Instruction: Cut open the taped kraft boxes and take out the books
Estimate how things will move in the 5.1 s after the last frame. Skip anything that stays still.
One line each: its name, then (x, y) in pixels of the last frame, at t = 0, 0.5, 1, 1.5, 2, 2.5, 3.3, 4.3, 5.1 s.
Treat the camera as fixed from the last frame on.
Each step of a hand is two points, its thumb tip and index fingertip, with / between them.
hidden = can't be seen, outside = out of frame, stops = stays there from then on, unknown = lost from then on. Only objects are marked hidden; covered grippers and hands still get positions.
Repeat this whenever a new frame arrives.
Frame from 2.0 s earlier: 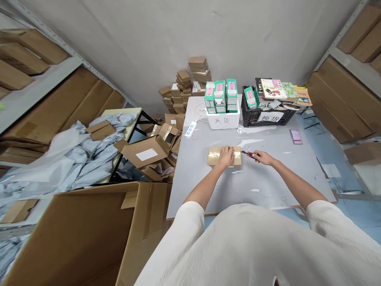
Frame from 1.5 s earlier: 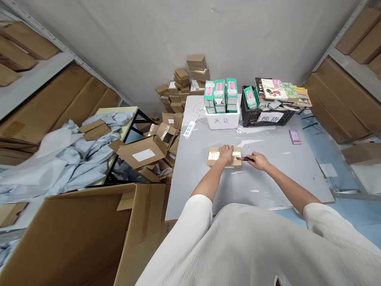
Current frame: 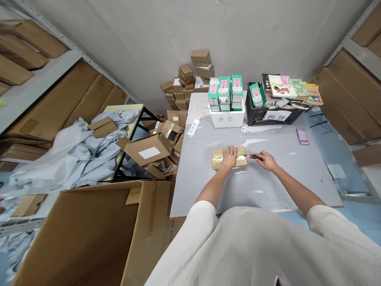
red and black utility knife: (255, 156) (255, 155) (255, 154) (257, 156) (257, 157) (256, 155) (263, 154) (264, 165) (264, 165)
left hand: (236, 156)/(238, 148) (236, 156)/(237, 148) (236, 155)/(237, 149) (243, 157)/(244, 149) (240, 156)/(243, 149) (239, 156)/(242, 152) (242, 156)/(242, 153) (221, 163)/(220, 158) (216, 165)/(216, 153)
right hand: (256, 159)/(253, 154) (256, 159)/(252, 155) (257, 157)/(253, 153) (258, 159)/(254, 154) (256, 160)/(252, 155) (255, 158)/(252, 154) (263, 159)/(263, 156) (245, 156)/(242, 148) (243, 161)/(241, 152)

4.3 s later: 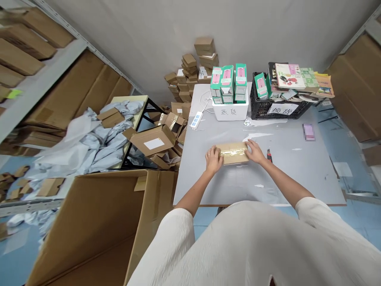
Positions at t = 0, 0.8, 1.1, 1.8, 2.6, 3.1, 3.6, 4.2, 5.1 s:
left hand: (221, 156)/(221, 151) (217, 158)/(217, 146) (218, 156)/(214, 144) (221, 163)/(223, 156) (222, 171)/(228, 161) (221, 170)/(220, 153) (222, 168)/(223, 146) stops
right hand: (246, 150)/(244, 142) (244, 155)/(243, 145) (245, 147)/(245, 140) (248, 147)/(246, 144) (238, 155)/(244, 145) (241, 154)/(242, 145) (251, 151)/(250, 138) (243, 156)/(240, 146) (237, 160)/(238, 147)

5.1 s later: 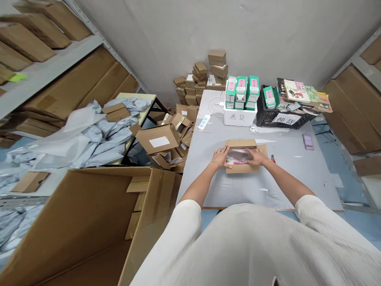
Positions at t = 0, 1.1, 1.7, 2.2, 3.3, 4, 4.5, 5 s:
oblong taped kraft box: (242, 156) (243, 156) (241, 152) (251, 161) stops
magenta book: (239, 159) (240, 159) (242, 154) (250, 148) (266, 138) (282, 135) (280, 138) (272, 141)
translucent white wrapping sheet: (238, 155) (238, 155) (236, 147) (238, 145) (233, 143) (245, 153) (239, 155) (239, 155)
left hand: (230, 168)/(230, 146) (231, 169)/(230, 146) (233, 164)/(230, 144) (241, 144)/(241, 141) (232, 142)/(230, 140) (243, 160)/(242, 157) (248, 140)/(244, 137) (250, 140)/(248, 138)
right hand: (246, 162)/(246, 150) (248, 160)/(249, 162) (250, 152)/(246, 150) (248, 138)/(243, 137) (262, 136)/(258, 135) (274, 135)/(270, 134) (269, 136)/(265, 136) (257, 140)/(255, 136)

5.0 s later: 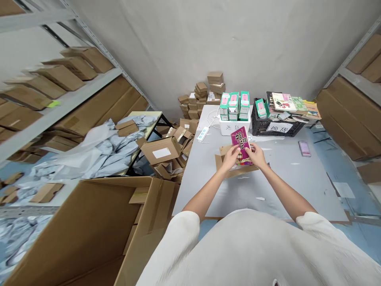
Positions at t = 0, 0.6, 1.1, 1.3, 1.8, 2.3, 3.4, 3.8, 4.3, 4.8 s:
magenta book: (242, 146) (237, 148) (242, 143) (237, 140) (234, 148) (232, 149) (274, 129) (299, 114) (309, 105) (301, 102)
left hand: (240, 148)/(239, 146) (230, 143)/(230, 143) (229, 143)/(227, 141) (237, 142)/(235, 140) (226, 144)/(226, 146) (226, 146)/(226, 145) (266, 141)/(264, 141) (291, 126)/(287, 127) (300, 112)/(297, 114) (296, 111)/(292, 113)
right hand: (245, 147)/(244, 144) (245, 149)/(245, 143) (246, 142)/(247, 142) (239, 148)/(239, 143) (242, 155)/(241, 149) (241, 156)/(241, 155) (283, 145)/(280, 136) (306, 129)/(302, 123) (316, 115)/(312, 113) (307, 112)/(305, 112)

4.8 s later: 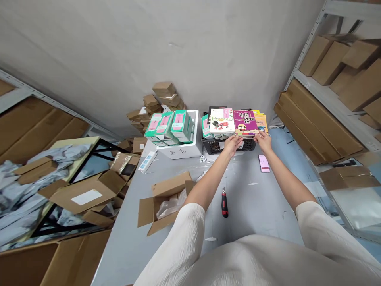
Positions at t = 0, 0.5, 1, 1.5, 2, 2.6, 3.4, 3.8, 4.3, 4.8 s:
oblong taped kraft box: (168, 203) (168, 203) (168, 203) (168, 203) (180, 202) (170, 201) (113, 212) (99, 216) (112, 220) (112, 220)
translucent white wrapping sheet: (171, 207) (171, 207) (171, 207) (171, 207) (175, 209) (163, 212) (82, 230) hidden hidden hidden
left hand: (240, 134)/(237, 136) (238, 145)/(237, 144) (209, 168)/(208, 167) (153, 202)/(153, 200) (155, 214)/(147, 214) (146, 225)/(139, 223) (32, 251)/(60, 247) (30, 252)/(50, 245) (32, 262)/(47, 257) outside
right hand: (253, 133)/(255, 130) (255, 142)/(256, 137) (227, 168)/(228, 165) (192, 197)/(196, 192) (194, 202)/(199, 195) (181, 207)/(181, 200) (96, 233)/(112, 216) (71, 228)/(99, 200) (88, 233)/(97, 222) (57, 274)/(66, 263)

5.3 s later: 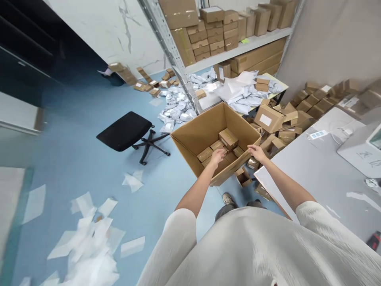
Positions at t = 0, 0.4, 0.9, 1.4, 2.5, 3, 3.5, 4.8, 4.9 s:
wide taped kraft box: (228, 138) (228, 138) (228, 138) (228, 138) (225, 137) (223, 139) (219, 139) (284, 133) (299, 141)
left hand: (225, 150)/(224, 152) (211, 153)/(211, 153) (210, 145)/(209, 146) (219, 147)/(220, 146) (226, 148)/(226, 142) (224, 147)/(219, 143) (221, 146)/(216, 142) (277, 151)/(278, 134) (290, 158)/(291, 142)
right hand: (247, 149)/(246, 147) (234, 146)/(233, 145) (231, 138)/(230, 138) (231, 141)/(232, 141) (228, 150)/(226, 147) (229, 145)/(232, 141) (225, 144)/(226, 142) (283, 145)/(287, 139) unknown

